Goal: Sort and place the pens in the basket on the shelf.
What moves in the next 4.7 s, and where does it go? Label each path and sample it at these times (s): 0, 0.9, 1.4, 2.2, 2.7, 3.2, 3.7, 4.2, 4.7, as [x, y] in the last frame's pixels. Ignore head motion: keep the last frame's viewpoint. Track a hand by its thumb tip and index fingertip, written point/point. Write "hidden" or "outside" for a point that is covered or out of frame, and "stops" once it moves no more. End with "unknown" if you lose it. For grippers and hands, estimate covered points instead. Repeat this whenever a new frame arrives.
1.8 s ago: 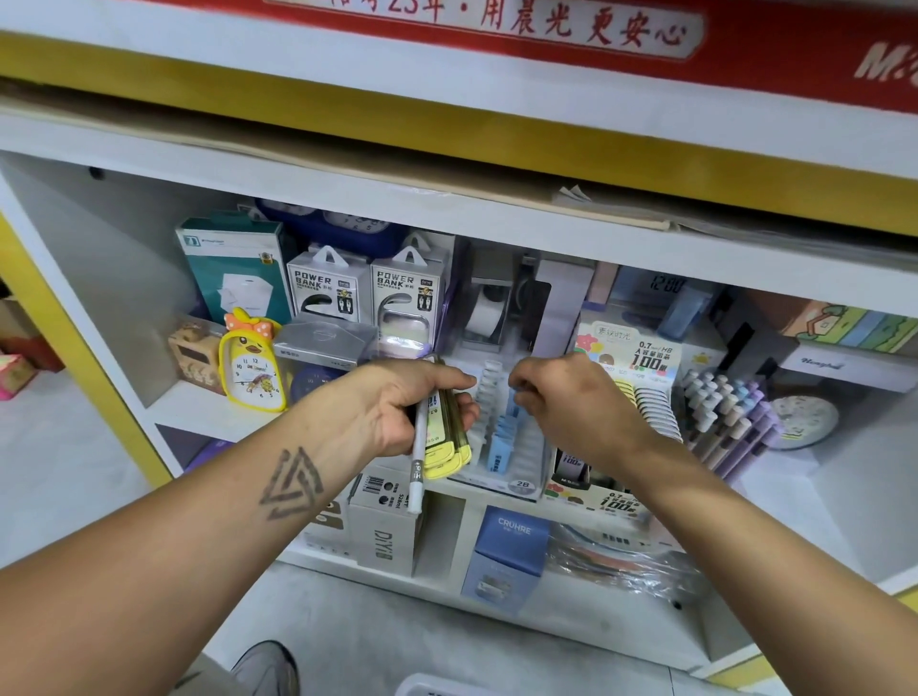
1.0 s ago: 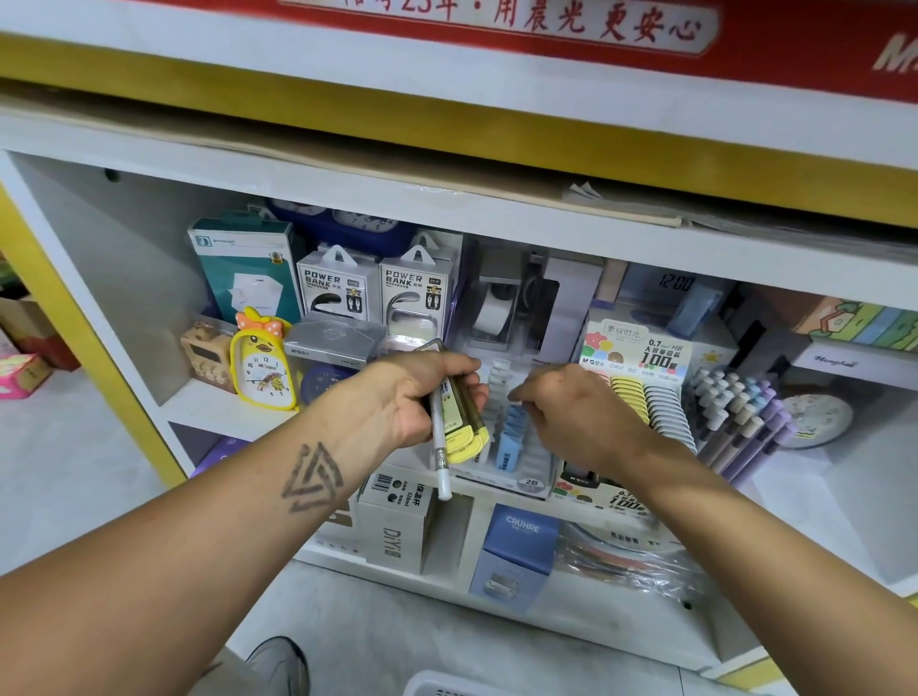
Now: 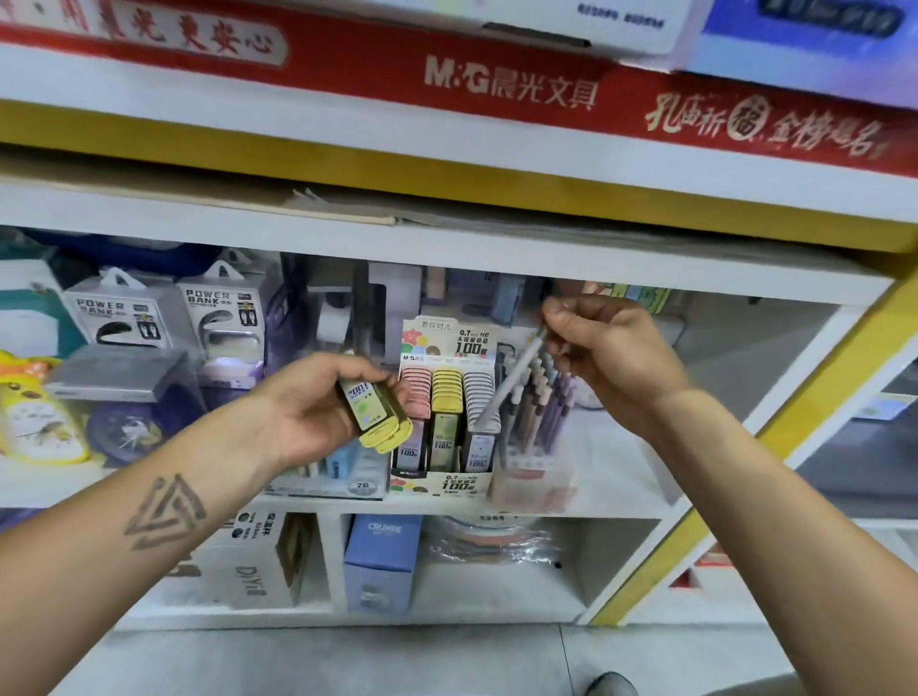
white mechanical pencil: [518, 370] [537, 414] [540, 411] hidden hidden hidden hidden hidden hidden
yellow pencil lead case: [390, 409] [440, 422] [472, 424] [467, 439] [470, 420] [431, 409] [434, 360] [456, 420] [436, 452]
yellow pencil lead case: [367, 405] [412, 431] [443, 432] [434, 452] [428, 424] [327, 430] [317, 420] [364, 428] [394, 387]
yellow pencil lead case: hidden [418, 423] [443, 421] [444, 442] [450, 422] [360, 435] [346, 427] [348, 435] [353, 420]
left hand: [390, 383]/[393, 373] [439, 414]/[448, 397] [467, 415]/[479, 400] [464, 434]/[476, 411] [450, 402]/[458, 383] [398, 372]/[376, 388] [386, 396]/[372, 376] [384, 404]/[385, 402] [397, 381]/[394, 382]
right hand: [542, 315]/[539, 323] [549, 387]/[551, 385] [551, 376]/[551, 371] [568, 355]/[552, 341] [475, 369]/[469, 354] [404, 406]/[413, 388] [442, 347]/[442, 341] [462, 390]/[448, 367] [413, 398]/[421, 383]

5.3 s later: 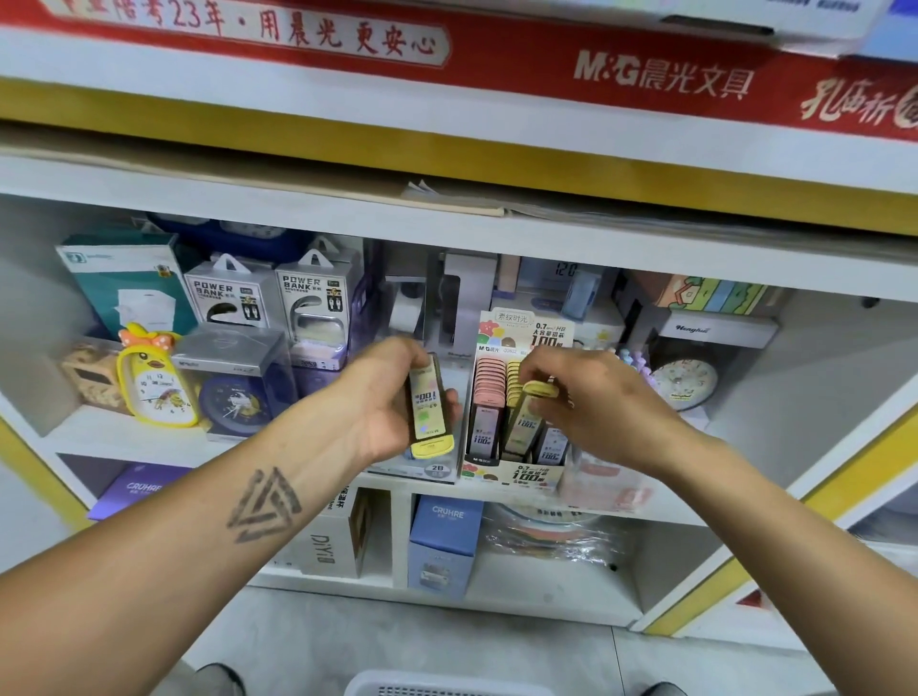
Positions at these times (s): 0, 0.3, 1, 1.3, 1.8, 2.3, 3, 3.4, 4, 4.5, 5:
yellow pencil lead case: [526, 419] [515, 440] hidden hidden hidden hidden hidden hidden hidden hidden hidden
yellow pencil lead case: [426, 406] [476, 381] [526, 428] [520, 432] [514, 452] stops
left hand: [436, 365]/[438, 366] [455, 359]/[453, 355] [468, 437]/[511, 377] [457, 420]/[491, 387] [430, 679]/[427, 654] outside outside outside outside outside outside
right hand: [529, 408]/[519, 389] [505, 379]/[503, 370] [530, 412]/[525, 397] [541, 405]/[518, 400] [506, 688]/[498, 689] outside outside outside outside outside outside

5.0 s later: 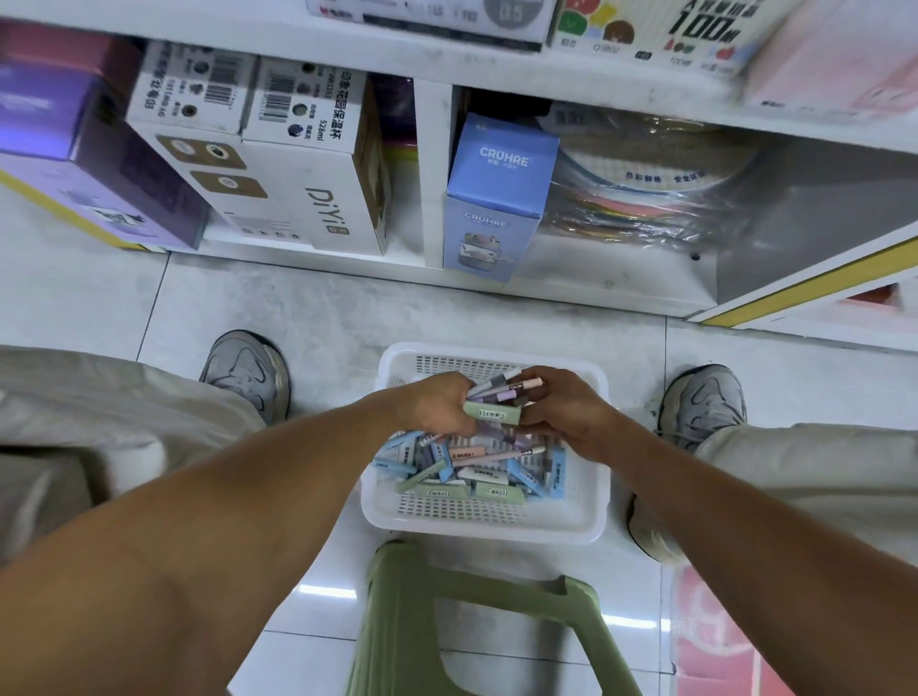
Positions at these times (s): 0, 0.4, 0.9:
green eraser: [492, 412] [510, 368] [718, 179]
light blue mechanical pencil: [404, 439] [415, 407] [471, 293]
left hand: [485, 433]/[483, 421] [481, 396]/[484, 393] [609, 273]/[632, 247]
right hand: [520, 425]/[509, 390] [554, 366]/[544, 353] [741, 186]/[748, 177]

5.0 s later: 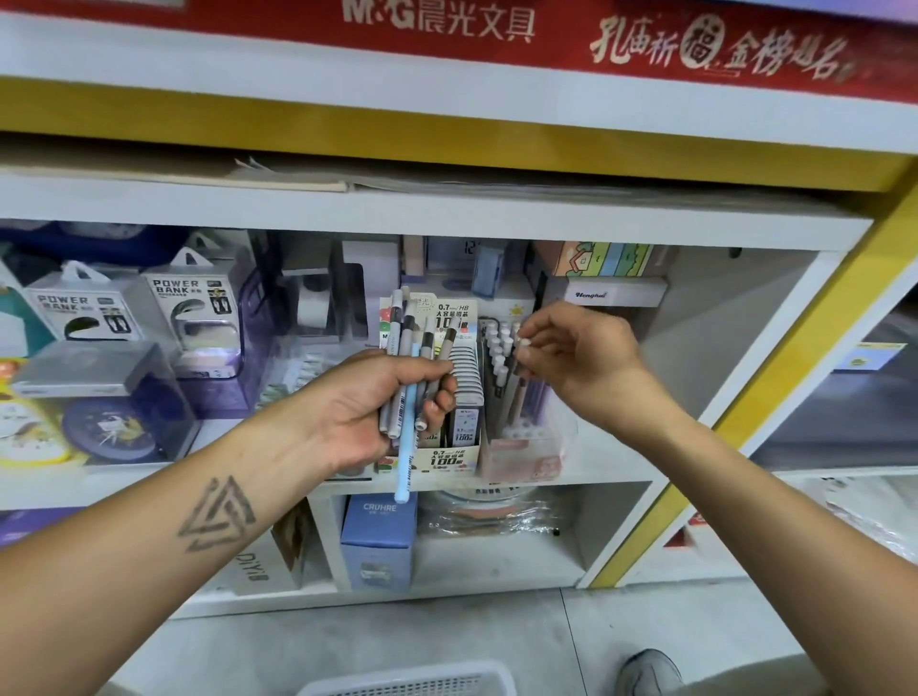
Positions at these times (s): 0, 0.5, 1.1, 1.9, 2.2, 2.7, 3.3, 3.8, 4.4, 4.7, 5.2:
grey mechanical pencil: [509, 387] [503, 409] hidden hidden hidden hidden hidden hidden hidden hidden hidden
grey mechanical pencil: [436, 377] [442, 393] [479, 409] [502, 418] hidden hidden hidden hidden hidden hidden hidden
grey mechanical pencil: [422, 376] [427, 386] [461, 397] [446, 395] [472, 402] [533, 374] [518, 396] [516, 383] hidden hidden hidden
light blue mechanical pencil: [407, 426] [412, 446] [433, 461] [417, 451] [431, 460] [413, 452] [426, 445] [441, 447] [542, 378] [539, 375] [536, 383]
white eraser: hidden hidden hidden hidden hidden hidden hidden [454, 366] [455, 367] [460, 368] [471, 380]
grey mechanical pencil: hidden hidden hidden hidden hidden hidden [426, 402] [432, 407] [439, 399] [440, 398] [448, 407]
purple mechanical pencil: hidden hidden hidden hidden [425, 401] [407, 398] [411, 394] [422, 399] [427, 385] [429, 387] [435, 395]
white mechanical pencil: [390, 362] [391, 374] [423, 383] [405, 384] [421, 386] [399, 382] [402, 380] [413, 385] [416, 376] [419, 376] [425, 387]
left hand: [454, 382]/[457, 381] [461, 395]/[469, 394] [490, 404]/[510, 413] [469, 401]/[470, 395] [491, 413]/[499, 408] [460, 397]/[455, 389] [460, 403]/[468, 401] [474, 405]/[487, 405] [468, 387]/[487, 386] [476, 392]/[485, 384] [480, 404]/[489, 394]
right hand: [522, 359]/[522, 347] [522, 399]/[505, 384] [516, 341]/[513, 334] [511, 412]/[504, 408] [502, 356]/[502, 351] [554, 325]/[564, 315] [521, 353]/[533, 357] [518, 350]/[511, 339] [575, 312]/[572, 309] [554, 336]/[554, 330] [543, 359]/[541, 361]

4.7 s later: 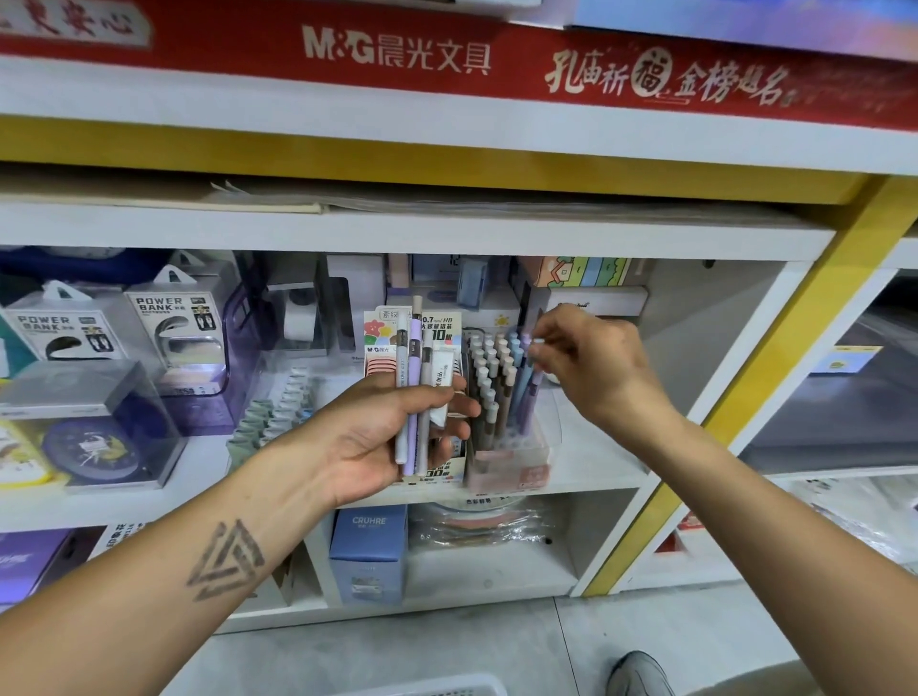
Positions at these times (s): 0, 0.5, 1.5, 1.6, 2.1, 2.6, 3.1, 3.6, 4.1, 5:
white eraser: [442, 379] [453, 390] [395, 357] [390, 371] [314, 395] [308, 346] [303, 368] hidden hidden hidden
grey mechanical pencil: [416, 337] [423, 344] [322, 334] [274, 329] [236, 345] [194, 363] [154, 381] [249, 379] [458, 383] [503, 405]
grey mechanical pencil: [423, 409] [430, 417] [334, 364] [284, 362] [175, 397] [153, 410] [164, 412] [246, 435] [340, 378] [441, 379]
purple mechanical pencil: [412, 397] [417, 406] [320, 354] [268, 359] [159, 388] [134, 402] [142, 409] [220, 415] [322, 395] [421, 407]
white mechanical pencil: [402, 387] [407, 398] [302, 351] [252, 346] [142, 385] [123, 384] [125, 396] [208, 399] [313, 380] [412, 400]
left hand: [458, 402]/[468, 394] [463, 414]/[471, 404] [354, 358]/[366, 372] [316, 350]/[332, 365] [217, 376]/[220, 392] [168, 396]/[169, 393] [177, 395]/[196, 392] [260, 405]/[283, 399] [359, 381]/[370, 385] [449, 397]/[458, 402]
right hand: [535, 345]/[535, 339] [525, 367]/[524, 369] [399, 376]/[393, 370] [392, 370]/[387, 345] [339, 378]/[331, 373] [331, 330]/[319, 325] [314, 358]/[300, 363] [278, 348]/[274, 347] [481, 313]/[481, 310] [504, 380]/[503, 373]

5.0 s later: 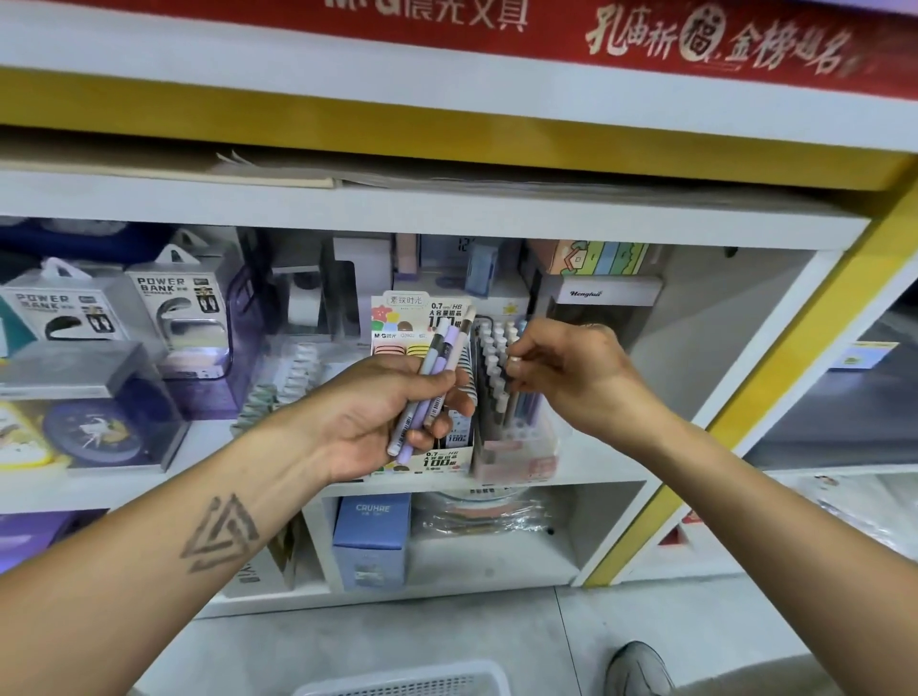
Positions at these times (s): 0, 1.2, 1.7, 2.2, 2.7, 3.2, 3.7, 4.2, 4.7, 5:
grey mechanical pencil: [449, 366] [527, 394] [518, 391] hidden hidden hidden hidden hidden hidden hidden
purple mechanical pencil: [427, 395] [442, 398] [458, 395] [551, 365] [547, 398] hidden hidden hidden hidden hidden
white mechanical pencil: [419, 387] [432, 389] [445, 391] [435, 378] [460, 388] [483, 404] [520, 392] [505, 405] hidden hidden
left hand: [458, 385]/[466, 391] [466, 385]/[486, 394] [475, 393]/[495, 395] [463, 385]/[481, 370] [465, 383]/[499, 389] [498, 408]/[510, 388] [471, 406]/[511, 361] [464, 411]/[511, 366] [447, 406]/[490, 377] [401, 522]/[422, 519]
right hand: [513, 369]/[513, 362] [535, 361]/[548, 362] [518, 348]/[510, 352] [580, 320]/[589, 303] [557, 376]/[565, 376] [534, 332]/[523, 322] [524, 351]/[538, 342] [508, 374]/[520, 378] [532, 352]/[515, 339] [464, 526]/[451, 540]

